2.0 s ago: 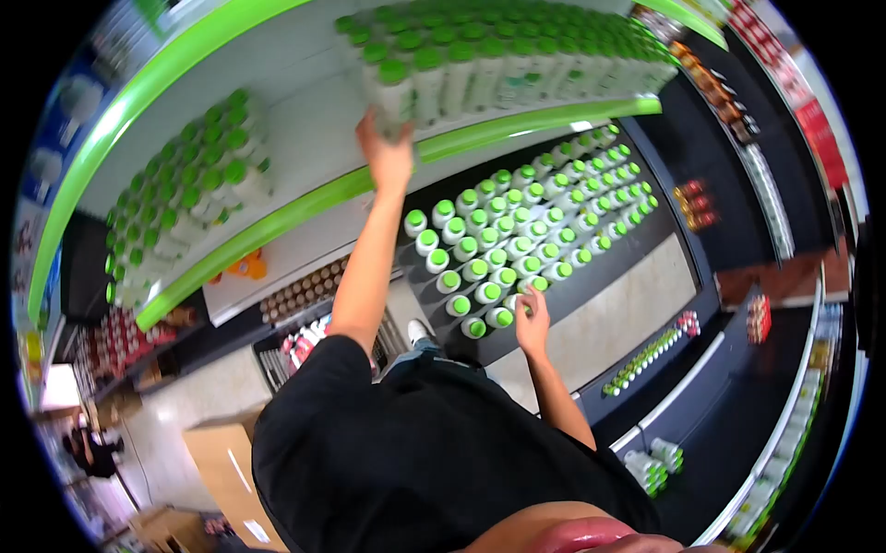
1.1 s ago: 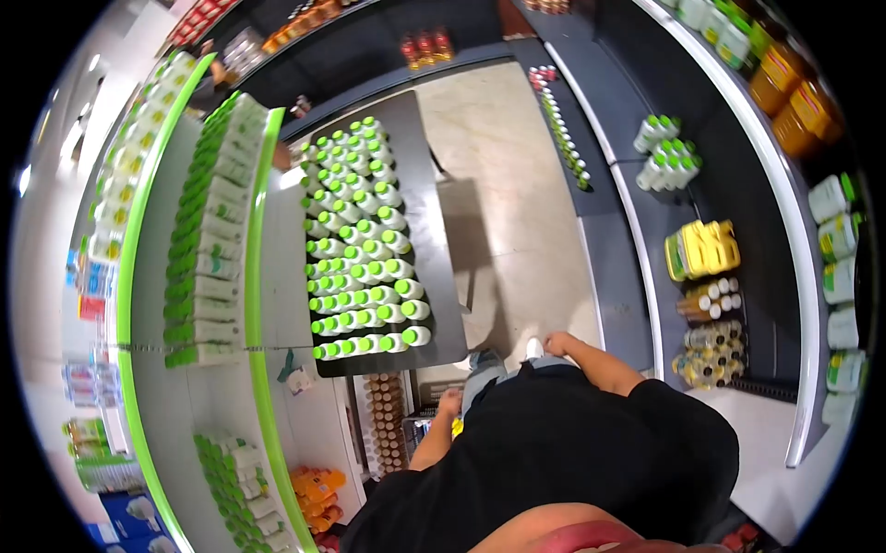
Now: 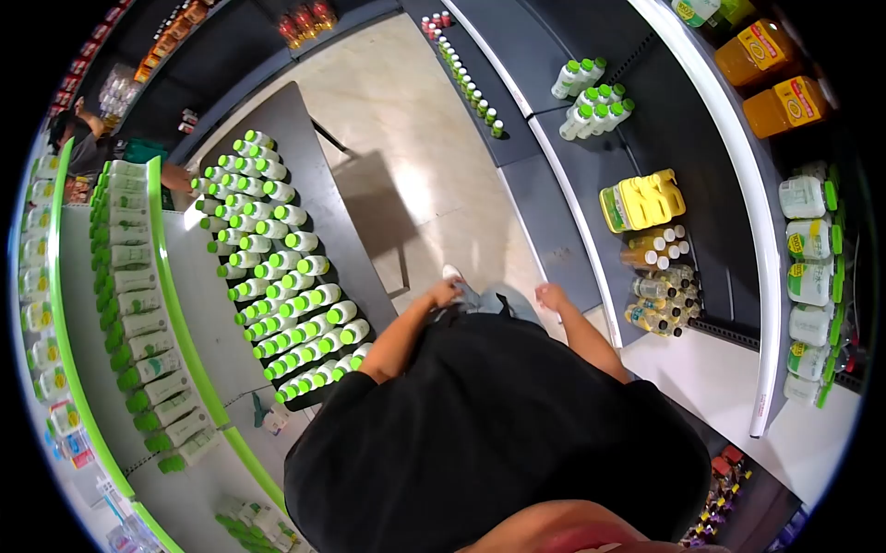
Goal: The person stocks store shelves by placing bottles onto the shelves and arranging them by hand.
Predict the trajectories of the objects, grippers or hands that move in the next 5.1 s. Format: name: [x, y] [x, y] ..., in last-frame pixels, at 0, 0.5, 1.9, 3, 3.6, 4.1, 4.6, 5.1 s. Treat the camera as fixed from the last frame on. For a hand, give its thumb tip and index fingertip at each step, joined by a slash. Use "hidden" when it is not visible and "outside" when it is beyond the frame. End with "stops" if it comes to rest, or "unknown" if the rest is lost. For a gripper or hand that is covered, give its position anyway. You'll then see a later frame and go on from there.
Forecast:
white bottle with green cap: [576, 124] [576, 124] [583, 131] [465, 304] [483, 299] [409, 377] [399, 486] [289, 509]
left hand: [462, 292]/[464, 285] [457, 243]/[460, 245] [582, 145]/[591, 123] [478, 325]/[463, 319] [500, 318]/[490, 314] [438, 382]/[423, 385] [410, 473]/[401, 470] [297, 504]/[289, 508]
right hand: [534, 291]/[534, 296] [520, 256]/[520, 255] [589, 124]/[596, 116] [466, 300]/[461, 296] [479, 284]/[479, 286] [387, 379]/[379, 373] [407, 484]/[391, 482] [307, 504]/[283, 502]

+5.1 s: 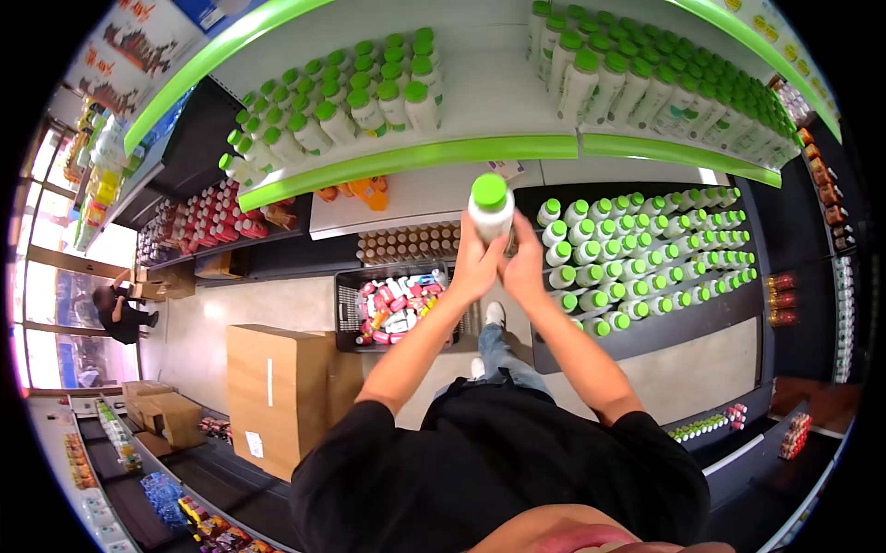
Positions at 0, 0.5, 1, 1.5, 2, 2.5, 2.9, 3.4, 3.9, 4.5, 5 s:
white bottle with green cap: [490, 209] [504, 45] [516, 31] [517, 30] [522, 29] [522, 29] hidden hidden hidden hidden hidden
left hand: [502, 234]/[486, 204] [519, 67]/[504, 52] [524, 50]/[510, 41] [521, 49]/[509, 42] [468, 287]/[471, 286] [413, 349]/[409, 346] [507, 373]/[510, 372] [536, 397]/[536, 388] [590, 387]/[594, 384] [651, 395]/[648, 395] [698, 504]/[699, 503]
right hand: [491, 244]/[507, 209] [514, 73]/[525, 50] [506, 80]/[519, 63] [503, 86]/[510, 73] [528, 250]/[528, 248] [715, 483]/[728, 468] unknown

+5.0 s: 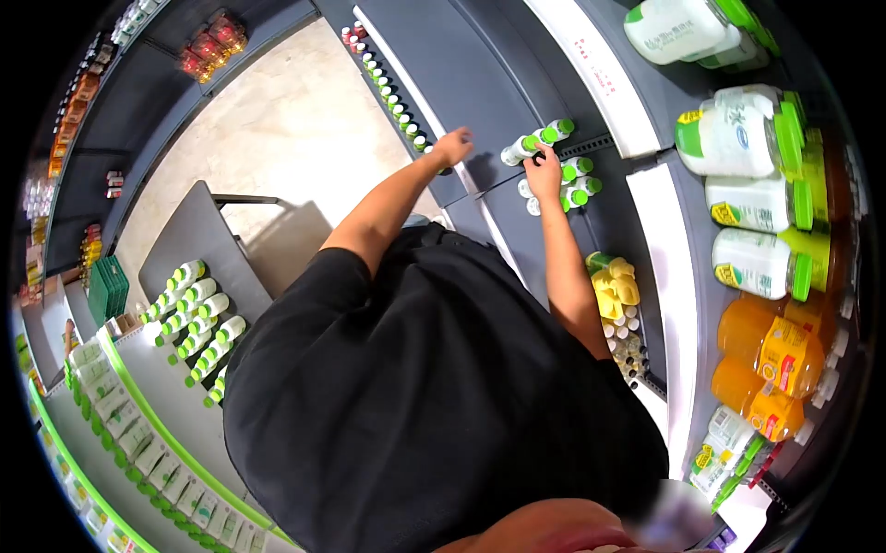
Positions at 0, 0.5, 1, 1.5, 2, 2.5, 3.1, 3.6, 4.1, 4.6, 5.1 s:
white bottle with green cap: [519, 149] [530, 150] [501, 164] [438, 202] [406, 244] [428, 361] [465, 471] [479, 525] [385, 539] outside outside
left hand: [471, 148]/[470, 135] [525, 156]/[525, 134] [494, 165]/[499, 144] [416, 199]/[435, 193] [399, 231]/[410, 234] [435, 355]/[445, 357] [504, 485]/[498, 491] [508, 537]/[497, 536] [401, 538]/[393, 536] outside outside
right hand: [525, 158]/[536, 145] [520, 152]/[533, 138] [492, 159]/[508, 154] [436, 207]/[441, 210] [403, 253]/[405, 259] [415, 395]/[413, 384] [433, 479]/[444, 461] [451, 521]/[459, 508] [371, 534]/[367, 524] outside outside

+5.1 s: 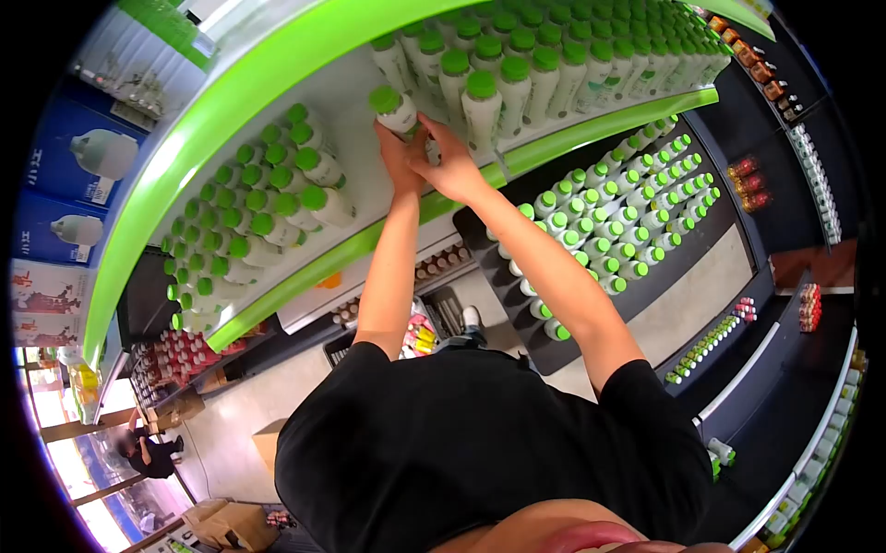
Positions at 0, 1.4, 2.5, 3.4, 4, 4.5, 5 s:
white bottle with green cap: [396, 113] [403, 79] stops
white bottle with green cap: hidden [696, 466] [696, 466] [699, 462] [690, 465] [687, 452] [676, 389]
left hand: [426, 126]/[395, 110] [588, 407]/[601, 399] [642, 472]/[647, 474] [713, 421]/[714, 419] [696, 461]/[707, 458] [686, 447]/[691, 449] [670, 387]/[674, 380]
right hand: [413, 162]/[426, 115] [574, 396]/[573, 394] [602, 457]/[601, 453] [709, 461]/[709, 468] [698, 459]/[697, 466] [705, 448]/[704, 452] [695, 396]/[694, 397]

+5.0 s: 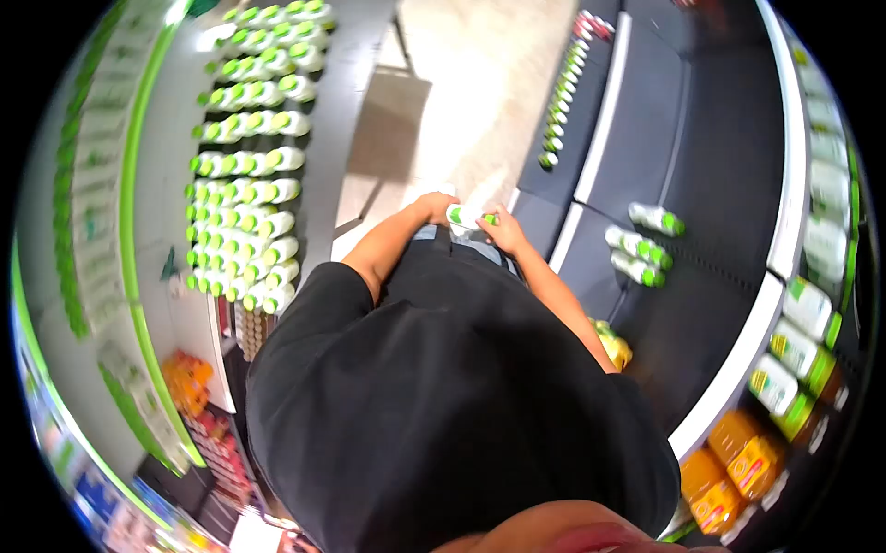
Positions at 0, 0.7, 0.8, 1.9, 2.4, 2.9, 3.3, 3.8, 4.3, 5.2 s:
white bottle with green cap: [471, 217] [427, 297] [420, 301] [285, 408] [163, 391] [105, 343] [98, 327] stops
left hand: [451, 228]/[457, 211] [429, 317]/[427, 301] [423, 319]/[420, 304] [293, 416]/[287, 407] [168, 404]/[157, 399] [107, 354]/[101, 354] [106, 339]/[100, 339] [115, 343]/[110, 339] [185, 376]/[182, 375] [295, 380]/[297, 378]
right hand: [479, 220]/[488, 217] [430, 299]/[438, 294] [420, 306]/[428, 300] [301, 413]/[289, 401] [173, 401]/[156, 397] [115, 350]/[101, 345] [112, 345]/[99, 334] [113, 346]/[99, 337] [121, 357]/[117, 357] [341, 358]/[343, 353]

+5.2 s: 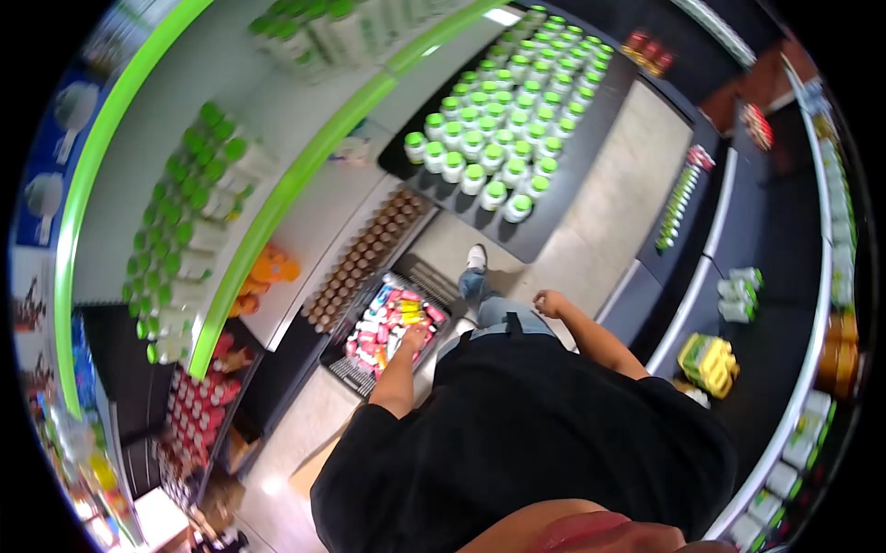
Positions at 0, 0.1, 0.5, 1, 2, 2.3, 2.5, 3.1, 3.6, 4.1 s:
left hand: [428, 330]/[428, 331] [447, 327]/[446, 326] [469, 332]/[472, 331] [515, 312]/[509, 315] [620, 220]/[615, 223] [647, 200]/[644, 201] [649, 198]/[644, 200] [653, 196]/[650, 198] [680, 212]/[675, 213] [735, 276]/[740, 275]
right hand: [537, 306]/[535, 304] [550, 311]/[548, 310] [576, 348]/[575, 350] [608, 319]/[605, 319] [664, 312]/[659, 312] [718, 279]/[719, 281] [746, 277]/[750, 281] [747, 280]/[751, 287] [737, 280]/[742, 283] [741, 279]/[744, 284]

